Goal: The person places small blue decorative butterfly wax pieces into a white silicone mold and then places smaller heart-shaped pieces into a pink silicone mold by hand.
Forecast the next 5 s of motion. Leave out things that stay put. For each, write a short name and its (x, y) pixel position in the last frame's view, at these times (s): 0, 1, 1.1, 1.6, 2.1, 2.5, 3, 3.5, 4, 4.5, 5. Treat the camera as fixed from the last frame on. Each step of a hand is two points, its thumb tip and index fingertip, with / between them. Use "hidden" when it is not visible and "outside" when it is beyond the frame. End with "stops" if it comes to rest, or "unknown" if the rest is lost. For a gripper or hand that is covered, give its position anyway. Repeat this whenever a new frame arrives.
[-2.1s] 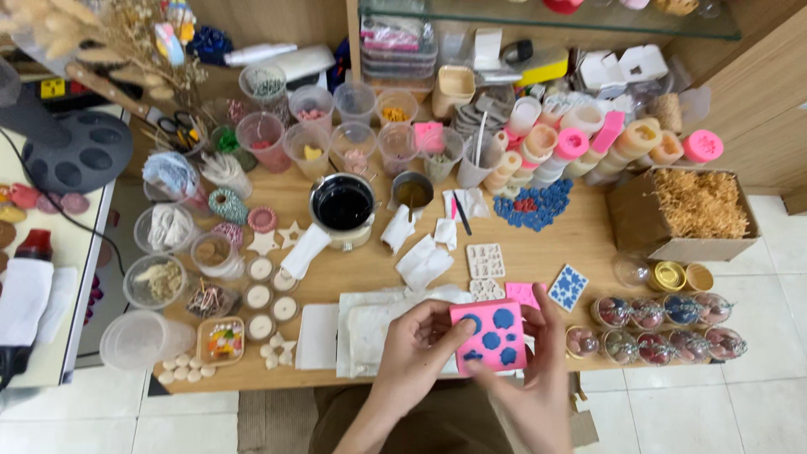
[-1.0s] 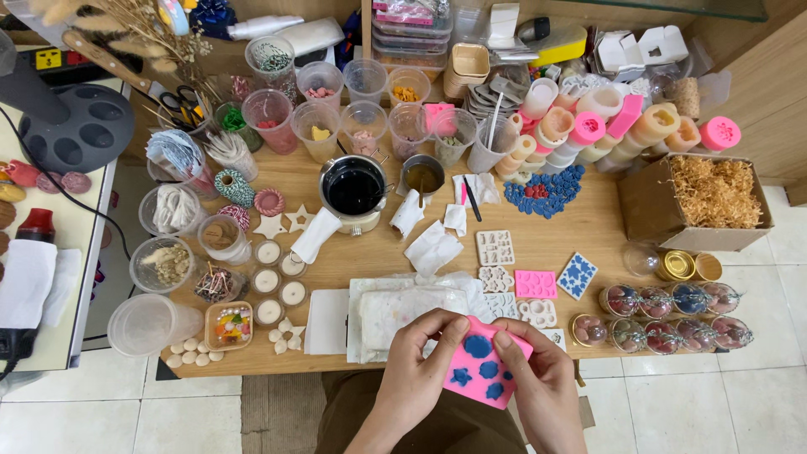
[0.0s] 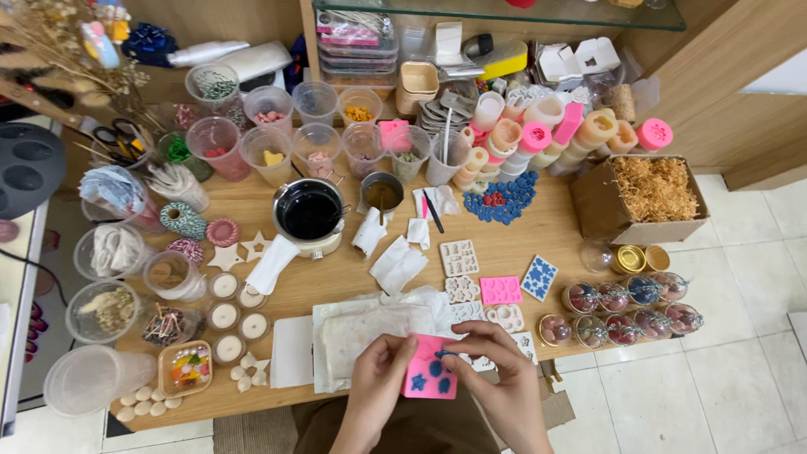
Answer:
pink silicone flower mold: (430, 367) (389, 370) (389, 368) (406, 352) (405, 354) (398, 331) (389, 348) (382, 358) (377, 355) (373, 346) (394, 341)
round blue wax flower: (441, 356) (495, 262) (498, 245) (487, 226) stops
scalloped blue wax flower: hidden (403, 354) (402, 355) (418, 343) (418, 342) (410, 316) (401, 331) (394, 341) (390, 336) (381, 332) (414, 314)
tiny blue wax flower: hidden (406, 368) (405, 370) (421, 355) (422, 355) (415, 328) (408, 348) (403, 358) (398, 354) (392, 340) (410, 334)
left hand: (411, 340)/(416, 355) (367, 348)/(369, 360) (368, 350)/(368, 361) (385, 335)/(383, 344) (382, 335)/(385, 343) (367, 312)/(380, 317) (380, 328)/(384, 324) (367, 330)/(384, 329) (371, 324)/(383, 328) (370, 315)/(379, 319) (389, 314)/(395, 320)
right hand: (449, 366)/(447, 350) (496, 267)/(502, 260) (496, 249)/(505, 243) (487, 232)/(507, 226) (503, 224)/(510, 224) (527, 259)/(473, 240) (418, 336)/(410, 321) (415, 336)/(405, 324) (406, 332)/(394, 320) (386, 354)/(392, 316) (427, 318)/(429, 311)

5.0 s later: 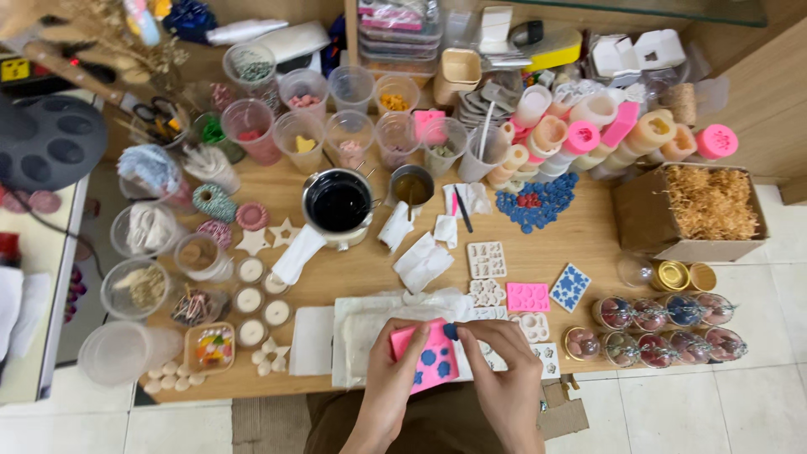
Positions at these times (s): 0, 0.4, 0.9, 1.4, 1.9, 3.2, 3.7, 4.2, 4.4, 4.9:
pink silicone flower mold: (426, 356) (403, 356) (404, 352) (423, 340) (438, 347) (433, 371) (433, 359) (417, 357) (418, 353) (426, 350)
scalloped blue wax flower: (450, 330) (551, 253) (538, 241) (539, 235) stops
tiny blue wax flower: (444, 351) (419, 352) (419, 351) (436, 330) (439, 329) hidden (531, 316) (563, 249) (551, 236) (547, 232)
left hand: (423, 328)/(428, 333) (400, 331)/(401, 334) (400, 329)/(400, 332) (409, 322)/(411, 324) (422, 331)/(430, 323) (428, 342)/(432, 345) (424, 337)/(425, 340) (407, 339)/(401, 342) (408, 336)/(402, 338) (418, 331)/(413, 335)
right hand: (464, 337)/(467, 330) (562, 251)/(556, 254) (556, 246)/(547, 245) (561, 248)/(555, 245) (461, 335)/(449, 321) (446, 370)/(447, 347) (530, 325)/(537, 307) (564, 249)/(569, 247) (554, 236)/(558, 231) (549, 234)/(557, 225)

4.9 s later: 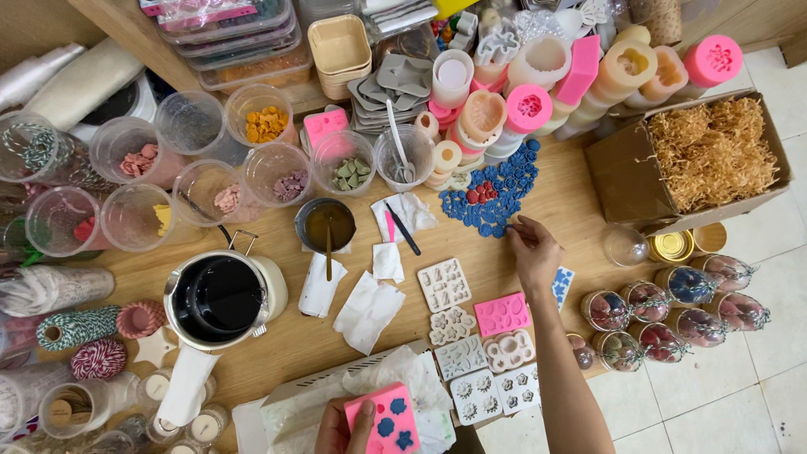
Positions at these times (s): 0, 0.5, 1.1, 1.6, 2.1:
pink silicone flower mold: (383, 424) (384, 422) outside outside outside
left hand: (369, 403)/(365, 405) (361, 405)/(362, 401) outside outside outside
right hand: (513, 230)/(521, 216) (533, 241)/(542, 225) outside/(398, 433) outside outside

